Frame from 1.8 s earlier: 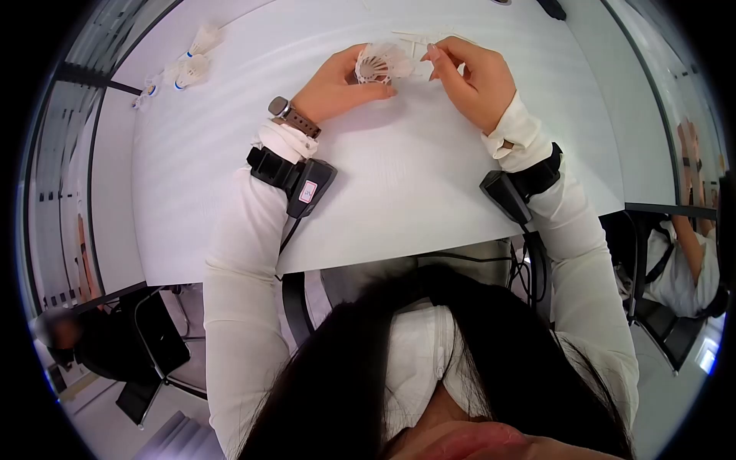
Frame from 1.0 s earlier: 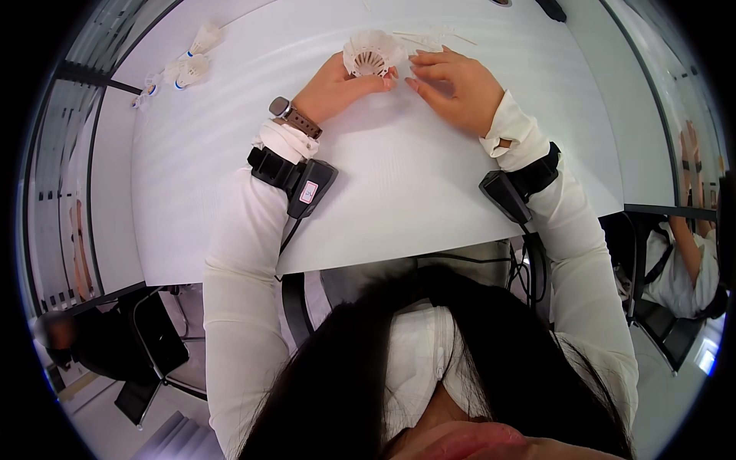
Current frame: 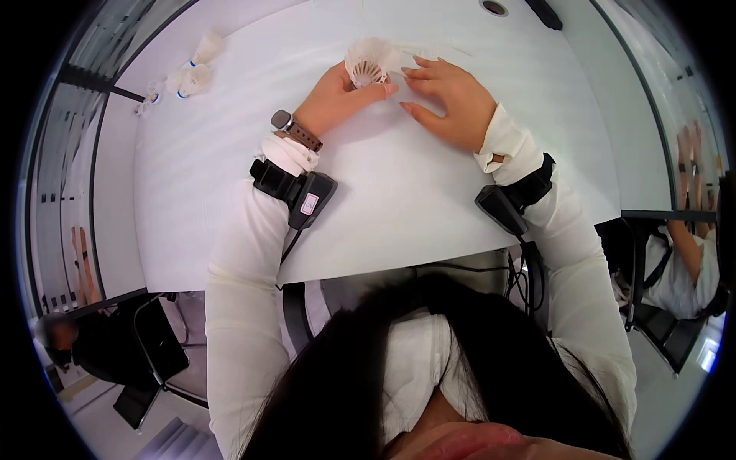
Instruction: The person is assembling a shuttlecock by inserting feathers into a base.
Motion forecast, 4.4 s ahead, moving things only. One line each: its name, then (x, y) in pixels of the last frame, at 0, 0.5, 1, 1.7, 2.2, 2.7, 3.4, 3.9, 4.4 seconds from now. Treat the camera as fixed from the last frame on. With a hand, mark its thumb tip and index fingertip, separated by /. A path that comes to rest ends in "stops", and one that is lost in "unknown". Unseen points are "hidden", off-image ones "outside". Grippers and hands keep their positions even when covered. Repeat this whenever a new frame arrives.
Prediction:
white feather shuttlecock, partly assembled: (370, 64) (361, 59) (358, 60) (364, 59) (327, 55) (321, 55) (335, 60) (320, 55) (309, 50)
white feather: hidden hidden (390, 8) (390, 8) outside (369, 65) (388, 81) (388, 80) (387, 64)
left hand: (390, 88)/(388, 72) (381, 74)/(384, 78) (381, 78)/(386, 81) (387, 81)/(387, 71) (376, 67)/(353, 73) (375, 62)/(372, 66) (383, 73)/(373, 79) (373, 62)/(373, 72) (351, 46)/(361, 51)
right hand: (411, 107)/(414, 87) (404, 119)/(403, 60) (410, 37)/(416, 14) (369, 42)/(377, 22) (396, 3)/outside (395, 80)/(379, 76) (397, 98)/(405, 102) (399, 94)/(404, 102) (406, 86)/(410, 94)

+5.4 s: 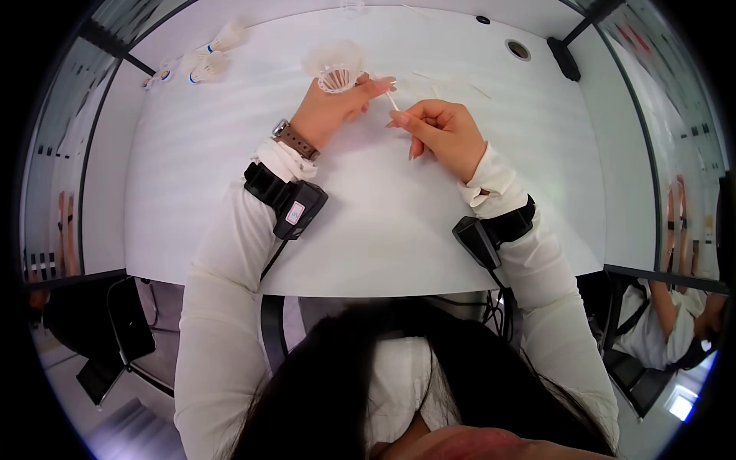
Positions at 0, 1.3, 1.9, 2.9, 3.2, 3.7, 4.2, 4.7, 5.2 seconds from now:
white feather shuttlecock, partly assembled: (336, 68) (354, 80) (359, 84) (368, 94) (365, 90) (354, 76) (359, 78) (358, 76) (375, 75)
white feather: (391, 99) (398, 100) (394, 97) (406, 104) (414, 99) (418, 98) (421, 99) (437, 90) (428, 88)
left hand: (382, 79)/(380, 94) (399, 102)/(394, 104) (396, 109)/(387, 109) (400, 127)/(399, 107) (397, 121)/(392, 108) (394, 100)/(386, 107) (396, 102)/(387, 112) (393, 96)/(394, 95) (391, 101)/(397, 79)
right hand: (397, 118)/(398, 132) (400, 112)/(398, 122) (401, 120)/(418, 138) (401, 111)/(404, 107) (407, 105)/(413, 109) (430, 86)/(423, 108) (407, 99)/(409, 117) (440, 82)/(435, 102) (428, 87)/(430, 98)

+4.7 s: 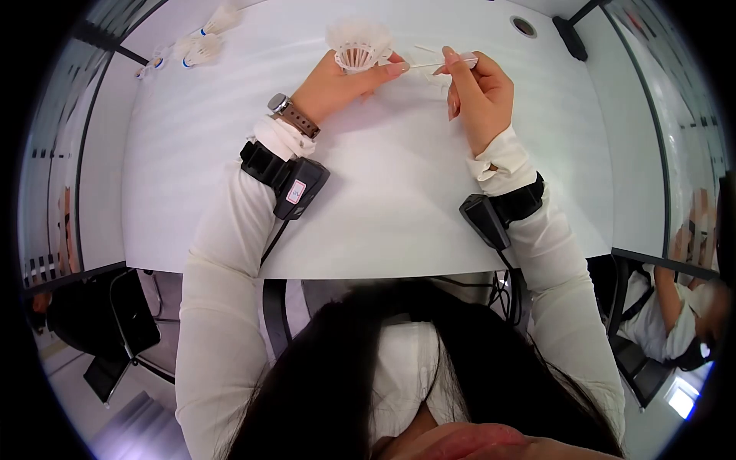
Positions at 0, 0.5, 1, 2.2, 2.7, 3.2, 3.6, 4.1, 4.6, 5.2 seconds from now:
white feather shuttlecock, partly assembled: (359, 48) (377, 46) (385, 63) (388, 65) (385, 67) (388, 59) (388, 56) (386, 69) stops
white feather: (444, 62) (434, 59) (426, 65) (416, 71) (412, 71) (418, 68) (415, 66) (411, 72) stops
left hand: (397, 68)/(397, 67) (395, 73)/(401, 51) (398, 90)/(401, 63) (398, 96)/(401, 66) (396, 99)/(398, 72) (397, 89)/(399, 70) (396, 84)/(399, 71) (396, 100)/(401, 69) stops
right hand: (447, 53)/(442, 74) (435, 58)/(437, 70) (423, 67)/(433, 76) (422, 66)/(423, 79) (420, 70)/(421, 82) (425, 68)/(427, 79) (425, 70)/(425, 77) (417, 73)/(423, 80) stops

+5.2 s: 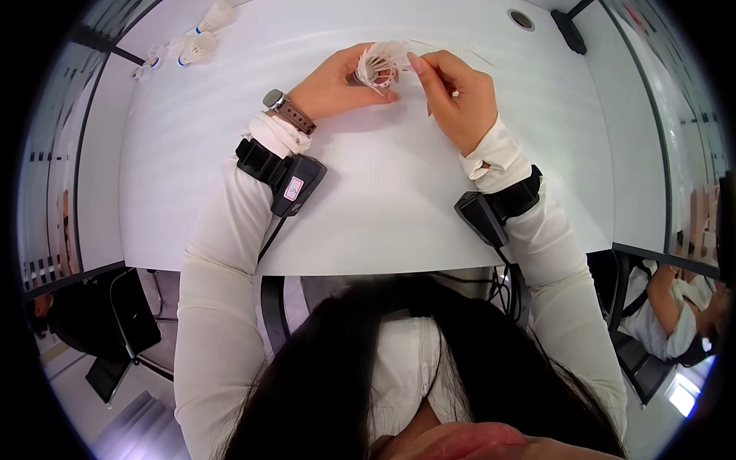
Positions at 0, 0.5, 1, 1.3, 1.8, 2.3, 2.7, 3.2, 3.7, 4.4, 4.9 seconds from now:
white feather shuttlecock, partly assembled: (381, 66) (380, 65) (380, 66) (378, 63) (380, 64) (390, 58) (399, 53) (386, 53) (350, 33) (366, 37) (360, 36)
white feather: (406, 64) (399, 66) (398, 64) (406, 63) (408, 65) (418, 62) (431, 58) hidden hidden hidden hidden
left hand: (391, 99)/(398, 62) (388, 96)/(396, 61) (384, 95)/(395, 59) (390, 94)/(399, 60) (395, 92)/(401, 61) (399, 87)/(406, 46) (394, 77)/(402, 54) (391, 75)/(396, 48) (378, 55)/(373, 20) (385, 59)/(391, 40) (372, 51)/(380, 37)
right hand: (415, 66)/(415, 72) (405, 68)/(407, 72) (407, 70)/(406, 71) (411, 66)/(418, 70) (412, 65)/(418, 70) (423, 60)/(425, 65) (433, 50)/(436, 57) (463, 40)/(488, 14) (467, 73)/(509, 28) (454, 71)/(430, 62) (430, 87)/(415, 73)

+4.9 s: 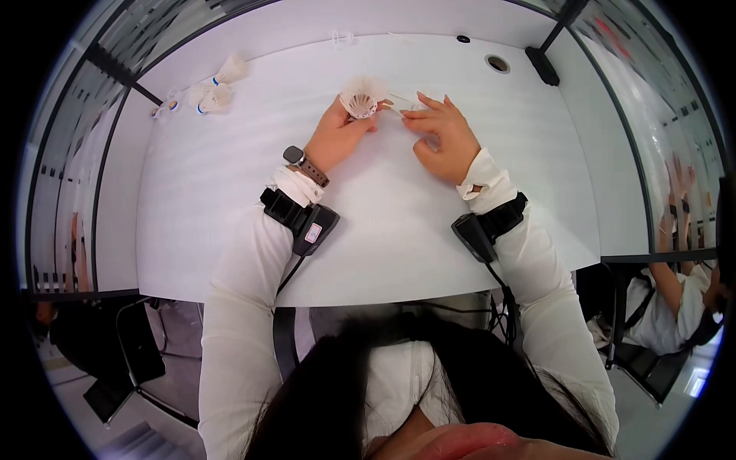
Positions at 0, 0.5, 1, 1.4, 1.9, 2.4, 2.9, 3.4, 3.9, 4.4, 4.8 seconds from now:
white feather shuttlecock, partly assembled: (362, 99) (362, 99) (372, 108) (374, 112) (373, 107) (369, 104) (371, 105) (366, 106) (364, 104) (363, 112) (362, 113)
white feather: (401, 38) (401, 38) (401, 38) (401, 38) (401, 38) (401, 38) (401, 38) (419, 34) (421, 114) (407, 133) (422, 128)
left hand: (373, 112)/(378, 99) (375, 118)/(379, 108) (379, 129)/(382, 105) (379, 130)/(384, 110) (383, 122)/(384, 107) (382, 118)/(384, 107) (379, 125)/(382, 105) (377, 121)/(380, 107) (381, 128)/(379, 113) (394, 140)/(386, 128) (398, 138)/(394, 135)
right hand: (421, 142)/(409, 129) (424, 129)/(408, 113) (427, 120)/(406, 107) (448, 76)/(442, 64) (418, 72)/(415, 43) (417, 63)/(420, 46) (411, 66)/(415, 48) (436, 50)/(430, 41) (448, 111)/(435, 103) (430, 133)/(415, 117) (447, 127)/(441, 107)

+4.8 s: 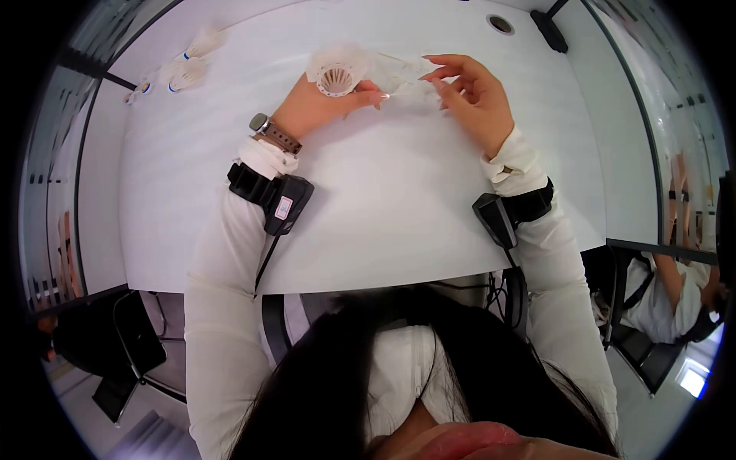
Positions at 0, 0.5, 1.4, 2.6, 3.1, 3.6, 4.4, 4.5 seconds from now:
white feather: (407, 85) (404, 107) (409, 110) stops
left hand: (380, 97)/(375, 94) (381, 110)/(376, 94) stops
right hand: (438, 84)/(431, 62) (415, 105)/(408, 81) (429, 88)/(437, 58) (419, 102)/(403, 74) (422, 99)/(406, 73) (431, 93)/(410, 70) stops

